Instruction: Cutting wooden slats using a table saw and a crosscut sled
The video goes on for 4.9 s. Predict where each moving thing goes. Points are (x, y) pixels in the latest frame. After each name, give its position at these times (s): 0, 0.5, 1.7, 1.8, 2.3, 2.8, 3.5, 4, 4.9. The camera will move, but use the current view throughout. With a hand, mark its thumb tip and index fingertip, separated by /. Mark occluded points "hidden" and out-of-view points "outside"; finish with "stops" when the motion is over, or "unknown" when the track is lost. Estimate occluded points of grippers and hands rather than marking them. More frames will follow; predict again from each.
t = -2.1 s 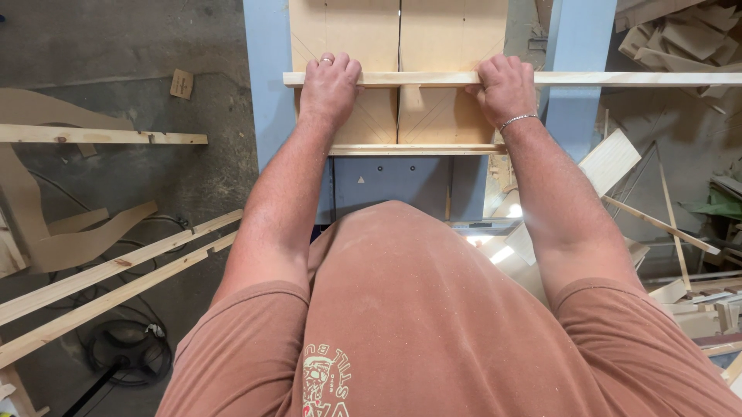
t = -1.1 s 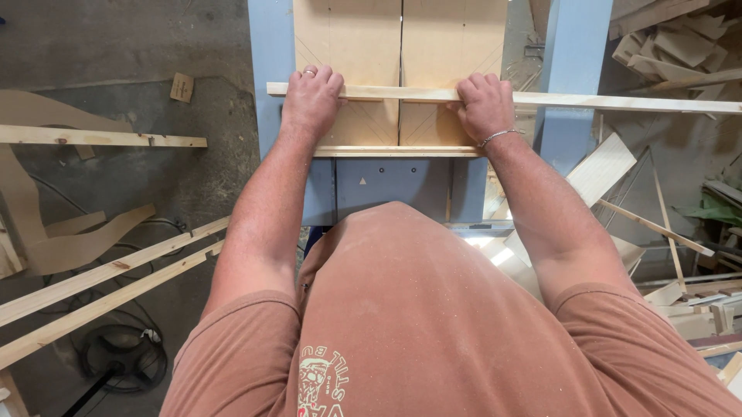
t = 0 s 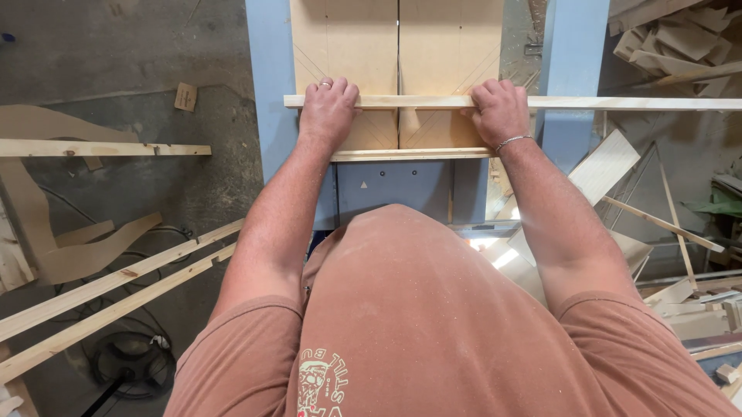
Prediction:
long notched pine slat: (545, 103) (546, 97) (528, 77) (527, 78) (524, 81) (537, 86) (543, 89) (547, 89) (572, 170)
left hand: (354, 114)/(348, 99) (361, 108)/(351, 94) (347, 93)/(337, 78) (346, 93)/(335, 78) (343, 95)/(332, 79) (354, 99)/(344, 83) (360, 101)/(350, 87) (360, 101)/(351, 89) (306, 119)/(269, 139)
right hand: (462, 110)/(478, 104) (465, 106)/(479, 99) (451, 88)/(466, 81) (449, 89)/(465, 81) (446, 91)/(462, 83) (459, 95)/(473, 90) (463, 99)/(480, 94) (466, 100)/(482, 94) (450, 182)/(466, 144)

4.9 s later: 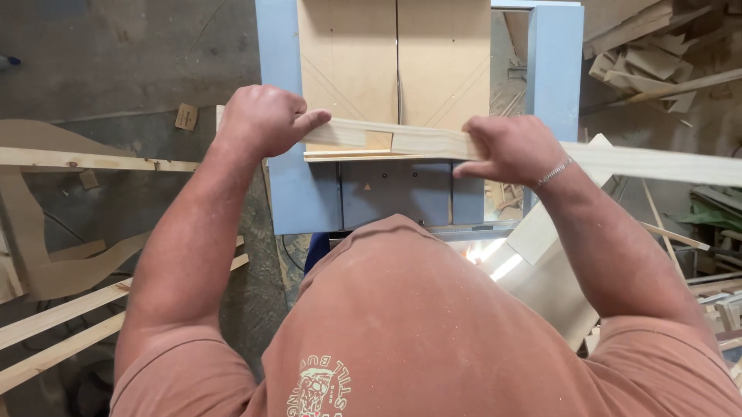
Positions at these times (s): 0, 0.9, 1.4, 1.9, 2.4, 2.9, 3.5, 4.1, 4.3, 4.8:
long notched pine slat: (568, 156) (360, 164) (254, 228) (43, 163) outside (103, 158) stops
long notched pine slat: (129, 269) (129, 269) (129, 269) (129, 269) (129, 269) outside outside outside (52, 401) (263, 240)
left hand: (324, 111)/(288, 131) (256, 348)/(253, 353) (120, 401)/(127, 400) (61, 377)/(76, 373) (13, 328)/(34, 340) outside/(17, 336) outside outside outside (320, 273)/(308, 237)
right hand: (456, 170)/(469, 137) (406, 340)/(407, 312) (85, 411)/(54, 411) outside outside outside (211, 292)/(218, 279) (277, 347)/(275, 302) (352, 341)/(354, 323) (470, 309)/(490, 289)

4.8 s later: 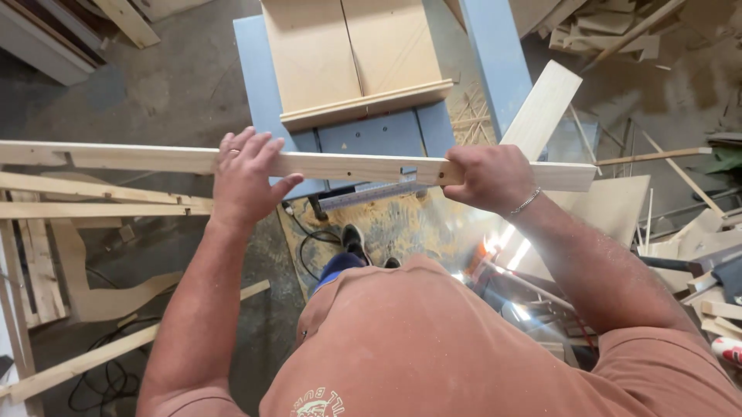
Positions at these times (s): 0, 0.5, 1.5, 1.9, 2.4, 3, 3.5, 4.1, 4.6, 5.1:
long notched pine slat: (249, 163) (245, 125) (240, 84) (247, 84) (257, 84) (254, 87) (256, 96) (256, 103) stops
left hand: (299, 178)/(281, 141) (309, 120)/(300, 109) (304, 68)/(291, 62) (305, 73)/(295, 62) (305, 76)/(297, 64) (308, 81)/(297, 67) (307, 87)/(299, 77) (309, 90)/(302, 84) (314, 93)/(306, 83) (316, 93)/(308, 83)
right hand: (443, 189)/(455, 164) (402, 94)/(411, 75) (390, 36)/(397, 31) (395, 47)/(398, 40) (397, 53)/(405, 49) (395, 52)/(401, 46) (394, 59)/(402, 54) (401, 67)/(405, 59) stops

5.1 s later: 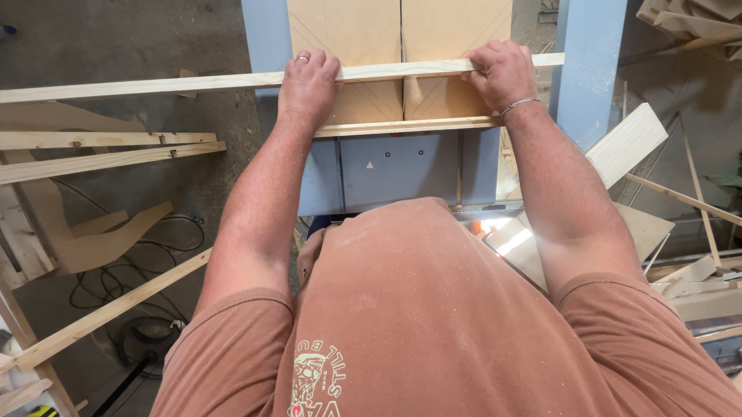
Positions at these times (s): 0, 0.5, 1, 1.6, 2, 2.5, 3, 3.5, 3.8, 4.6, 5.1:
long notched pine slat: (261, 80) (260, 79) (253, 68) (251, 65) (259, 71) (257, 76) (252, 91) (258, 92) (256, 89) (260, 102) (266, 101)
left hand: (339, 86)/(330, 72) (337, 84)/(330, 71) (328, 75)/(318, 58) (325, 73)/(314, 56) (337, 78)/(328, 61) (336, 84)/(329, 68) (332, 102)/(333, 84) (331, 108)/(332, 86) (330, 107)/(331, 86) (338, 134)/(329, 96) (322, 124)/(319, 98)
right hand: (463, 72)/(468, 67) (462, 72)/(470, 67) (452, 63)/(463, 59) (450, 61)/(462, 56) (462, 65)/(471, 61) (461, 73)/(469, 70) (456, 95)/(459, 77) (457, 97)/(460, 78) (457, 95)/(460, 78) (464, 122)/(467, 95) (467, 110)/(467, 92)

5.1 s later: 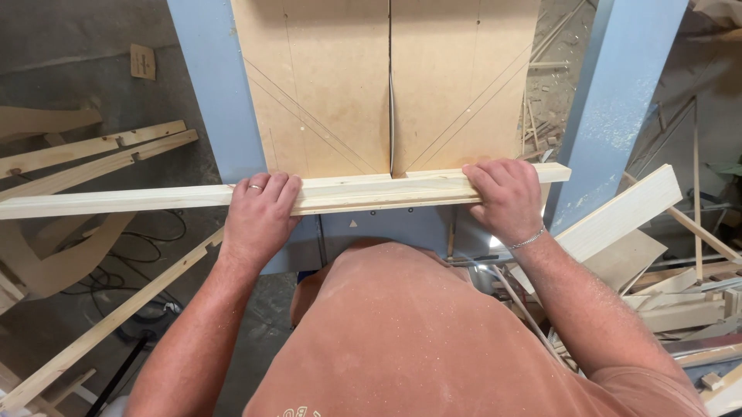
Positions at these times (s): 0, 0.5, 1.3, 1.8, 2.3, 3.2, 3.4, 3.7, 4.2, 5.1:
long notched pine slat: (232, 195) (232, 194) (228, 193) (227, 192) (226, 187) (209, 113) (205, 93) (203, 113) (208, 221) (167, 321)
plywood crosscut sled: (390, 78) (390, 78) (390, 78) (390, 78) (390, 78) (391, 34) (390, 29) (390, 31) (390, 69) (389, 82)
left hand: (301, 205)/(295, 181) (302, 200)/(296, 178) (290, 208)/(282, 185) (292, 207)/(282, 185) (287, 193)/(284, 176) (279, 130)/(273, 102) (281, 114)/(266, 85) (288, 128)/(271, 102) (299, 225)/(295, 204) outside
right hand: (464, 189)/(467, 172) (461, 188)/(469, 170) (458, 187)/(470, 169) (461, 187)/(470, 168) (462, 181)/(470, 164) (480, 106)/(479, 94) (475, 93)/(482, 80) (472, 109)/(491, 105) (471, 206)/(470, 191) (468, 315)/(486, 313)

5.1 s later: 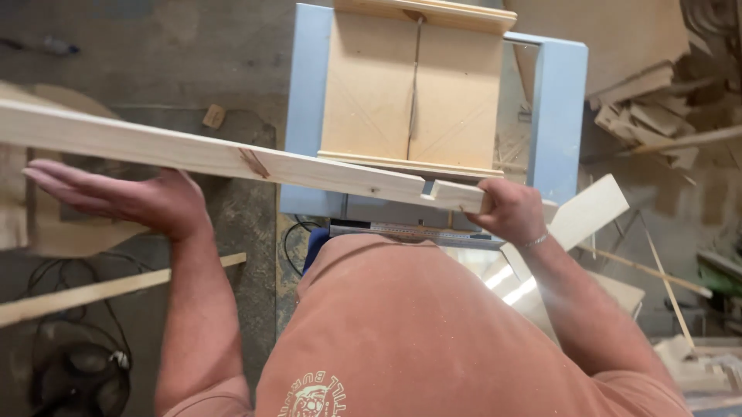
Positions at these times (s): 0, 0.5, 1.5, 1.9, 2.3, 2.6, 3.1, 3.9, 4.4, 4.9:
long notched pine slat: (232, 160) (224, 204) (295, 180) (278, 137) (282, 98) (279, 100) (286, 94) (297, 89) stops
left hand: (144, 143)/(56, 169) (196, 202)/(207, 201) (192, 160)/(193, 166) (363, 171)/(360, 127) (363, 126)/(372, 103) (352, 125)/(355, 106) (353, 120)/(346, 111) (368, 114)/(365, 99) stops
right hand: (468, 208)/(483, 197) (533, 232)/(548, 219) (539, 206)/(545, 194) (482, 171)/(491, 148) (466, 140)/(469, 119) (452, 127)/(452, 114) (448, 122)/(452, 113) (444, 113)/(457, 110) stops

